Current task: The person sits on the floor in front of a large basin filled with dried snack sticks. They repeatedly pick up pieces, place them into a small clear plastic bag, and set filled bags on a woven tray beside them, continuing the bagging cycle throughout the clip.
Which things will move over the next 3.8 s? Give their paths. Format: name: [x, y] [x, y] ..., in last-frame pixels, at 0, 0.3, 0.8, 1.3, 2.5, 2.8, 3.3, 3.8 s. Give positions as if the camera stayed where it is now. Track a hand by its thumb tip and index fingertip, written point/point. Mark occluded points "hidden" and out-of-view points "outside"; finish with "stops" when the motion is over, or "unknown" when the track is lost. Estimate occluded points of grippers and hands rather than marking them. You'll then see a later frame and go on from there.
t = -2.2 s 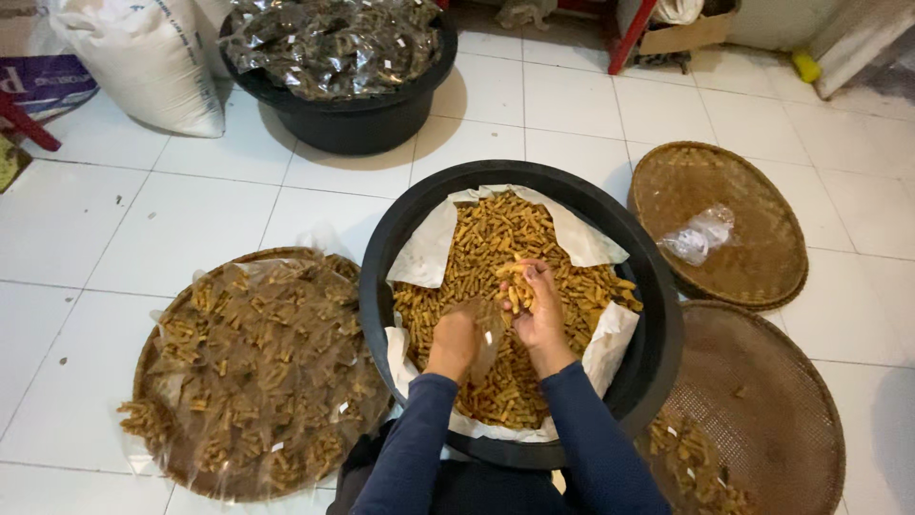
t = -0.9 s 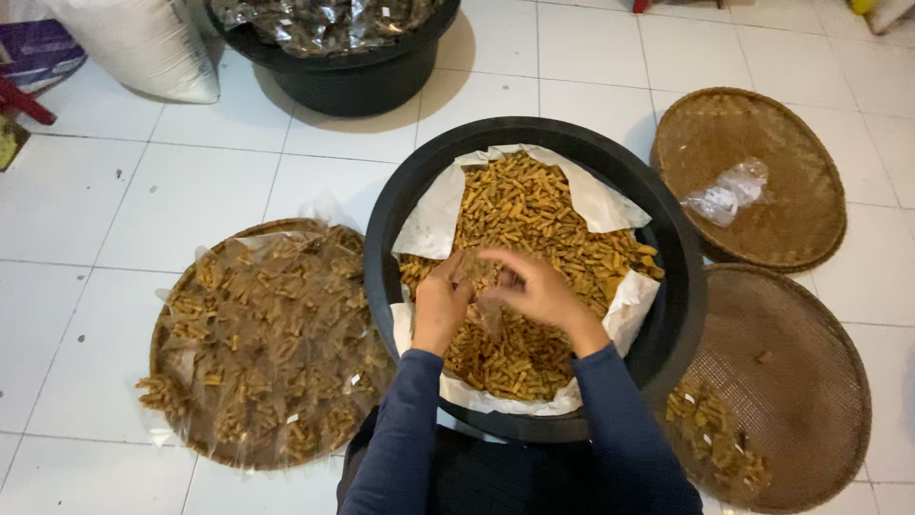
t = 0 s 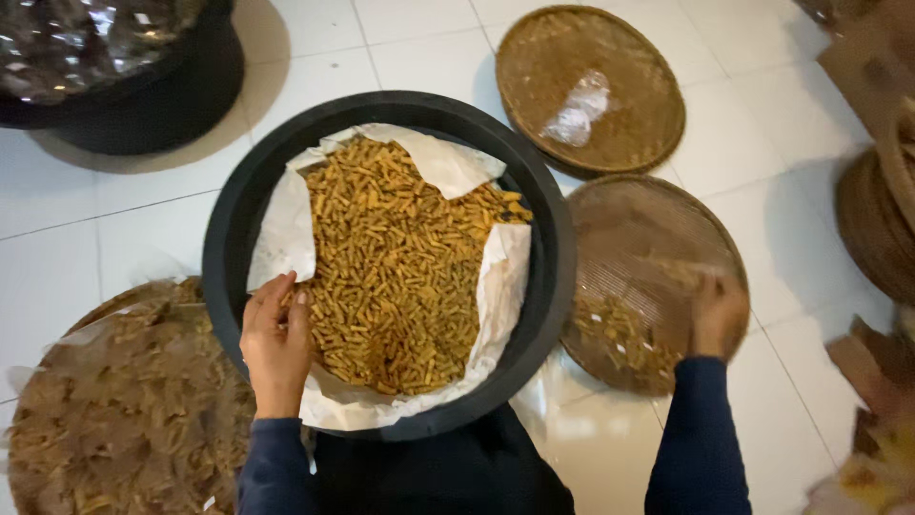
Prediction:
small clear plastic bag: [685, 276] [637, 346] stops
small clear plastic bag: hidden hidden hidden hidden [407, 263] [390, 267] [407, 281] [391, 282]
left hand: [299, 296]/[291, 276] [291, 300]/[276, 277] [307, 296]/[293, 273] [299, 295]/[286, 273] [323, 265]/[371, 258] [311, 266]/[326, 262] [410, 320]/[393, 286] [389, 300]/[378, 303]
right hand: [704, 274]/[705, 275] [641, 319]/[644, 326] [513, 389]/[557, 382] [529, 388]/[543, 387] [482, 222]/[474, 226] [462, 233]/[458, 238] [428, 256]/[424, 263] [422, 249]/[412, 256]

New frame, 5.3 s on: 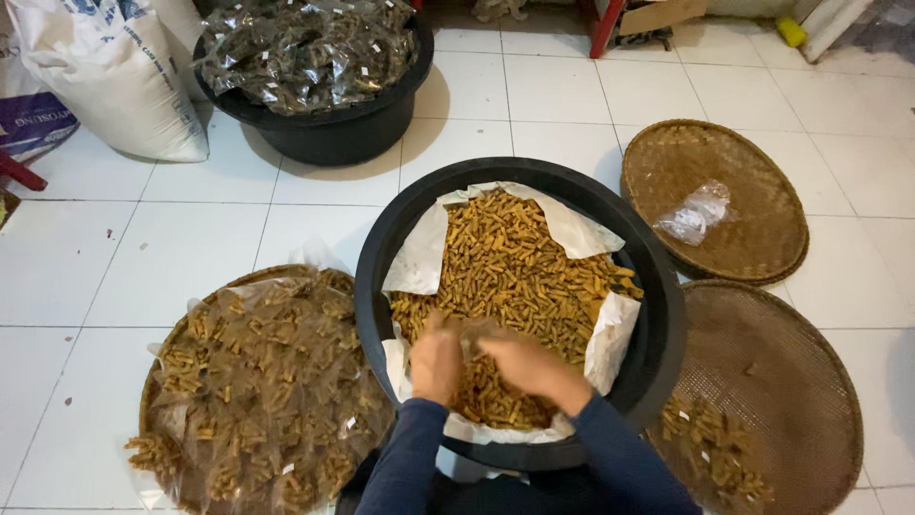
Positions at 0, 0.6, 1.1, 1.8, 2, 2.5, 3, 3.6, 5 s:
small clear plastic bag: [472, 338] [438, 317] [441, 317] [467, 316] [478, 313] [479, 318] [469, 326] [463, 327] [483, 325]
handful of yellow snack sticks: hidden hidden hidden [517, 321] [500, 301] hidden hidden hidden hidden
left hand: [454, 339]/[457, 335] [424, 342]/[432, 318] [431, 332]/[434, 318] [466, 311]/[463, 312] [473, 315]/[472, 310] [464, 305]/[461, 302] [448, 327]/[456, 304] [448, 330]/[452, 307] [491, 333]/[477, 327]
right hand: [493, 343]/[476, 337] [449, 316]/[455, 283] [444, 357]/[441, 316] [512, 297]/[510, 299] [504, 290]/[507, 281] [497, 293]/[491, 287] [460, 355]/[479, 319] [498, 369]/[503, 332] [514, 301]/[520, 300]

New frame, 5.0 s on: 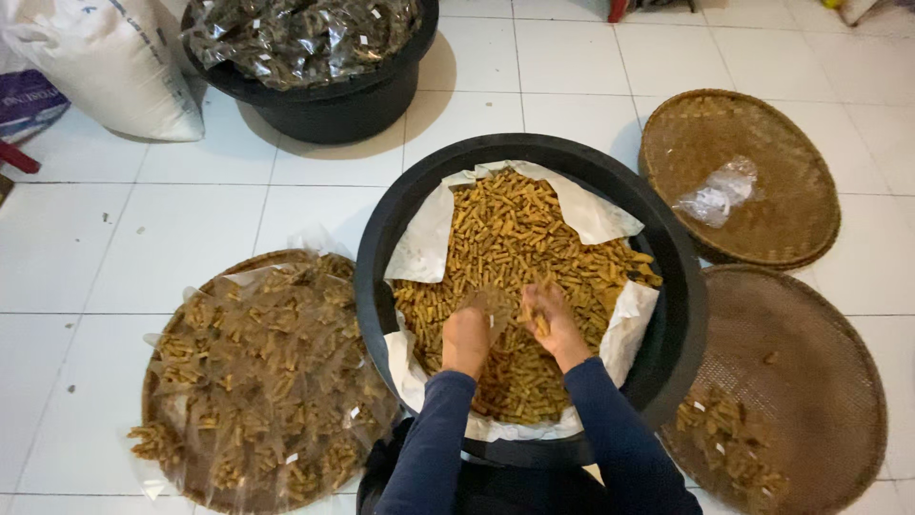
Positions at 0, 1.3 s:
left hand: [499, 321]/[484, 314] [472, 320]/[470, 290]
right hand: [524, 287]/[530, 286] [471, 343]/[491, 301]

